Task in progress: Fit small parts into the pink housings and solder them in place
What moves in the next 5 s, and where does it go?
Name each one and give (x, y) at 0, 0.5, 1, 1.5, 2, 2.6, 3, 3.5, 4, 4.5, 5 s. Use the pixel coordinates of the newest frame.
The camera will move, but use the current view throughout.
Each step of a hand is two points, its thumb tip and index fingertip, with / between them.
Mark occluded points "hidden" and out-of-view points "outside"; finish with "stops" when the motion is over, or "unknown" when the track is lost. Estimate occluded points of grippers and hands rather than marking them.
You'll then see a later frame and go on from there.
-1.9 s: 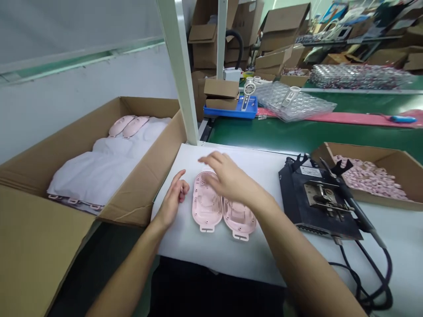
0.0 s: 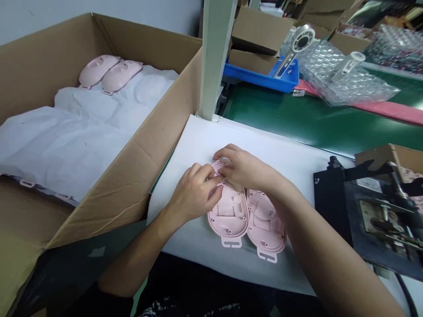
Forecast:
pink plastic housing: (229, 208) (229, 208) (229, 208) (224, 194) (230, 183) (229, 188) stops
pink plastic housing: (266, 221) (266, 221) (266, 221) (266, 221) (269, 209) stops
black soldering iron: (405, 219) (405, 219) (405, 219) (408, 216) outside (316, 248) (312, 243) (308, 241) (308, 241) (310, 241) (307, 232)
left hand: (220, 186)/(223, 182) (219, 185)/(222, 181) (219, 181)/(227, 178) (230, 176)/(228, 170) (265, 225)/(272, 213) (263, 224)/(267, 212) (262, 223)/(267, 212) (262, 224)/(267, 214) (263, 223)/(268, 213) (261, 223)/(267, 214) (258, 225)/(265, 216)
right hand: (226, 167)/(215, 161) (223, 167)/(211, 162) outside (419, 214)/outside outside (301, 229)/(307, 220) (297, 220)/(305, 216) (290, 222)/(297, 217) (291, 221)/(297, 218) (293, 220)/(296, 221) (297, 217)/(299, 219)

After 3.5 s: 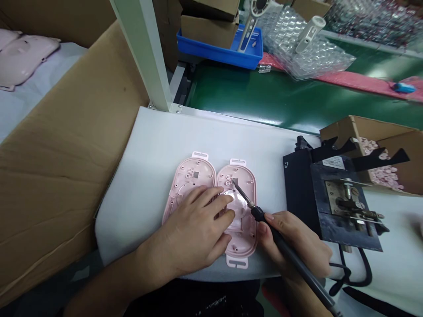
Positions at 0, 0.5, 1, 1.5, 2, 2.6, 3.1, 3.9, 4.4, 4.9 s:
black soldering iron: (279, 237) (278, 237) (282, 237) (280, 236) (296, 244) (314, 256) (318, 261) (253, 203) (234, 204) (232, 207)
left hand: (230, 233)/(235, 218) (230, 232)/(236, 218) (228, 233)/(235, 219) (226, 235)/(233, 222) (233, 192)/(228, 187) (235, 177)/(231, 183) (234, 179)/(234, 184) (181, 174)/(187, 170) stops
right hand: (259, 224)/(263, 220) (260, 222)/(264, 221) (262, 220)/(264, 223) (263, 220)/(265, 222) (277, 225)/(281, 218) (287, 233)/(305, 230) (291, 238)/(309, 235) (232, 186)/(236, 194) (221, 193)/(219, 198) (216, 195)/(216, 202)

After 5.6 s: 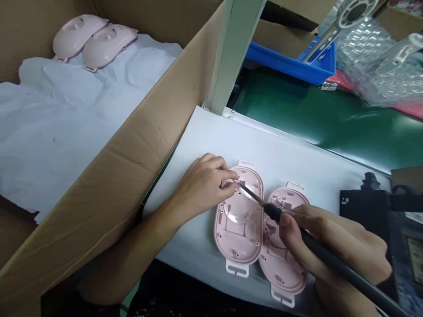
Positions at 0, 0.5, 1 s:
pink plastic housing: (239, 218) (237, 216) (292, 241)
black soldering iron: (307, 240) outside outside
left hand: (234, 183)/(239, 180) (238, 269)/(253, 232) (292, 302)/(318, 281)
right hand: (278, 217)/(288, 230) outside outside

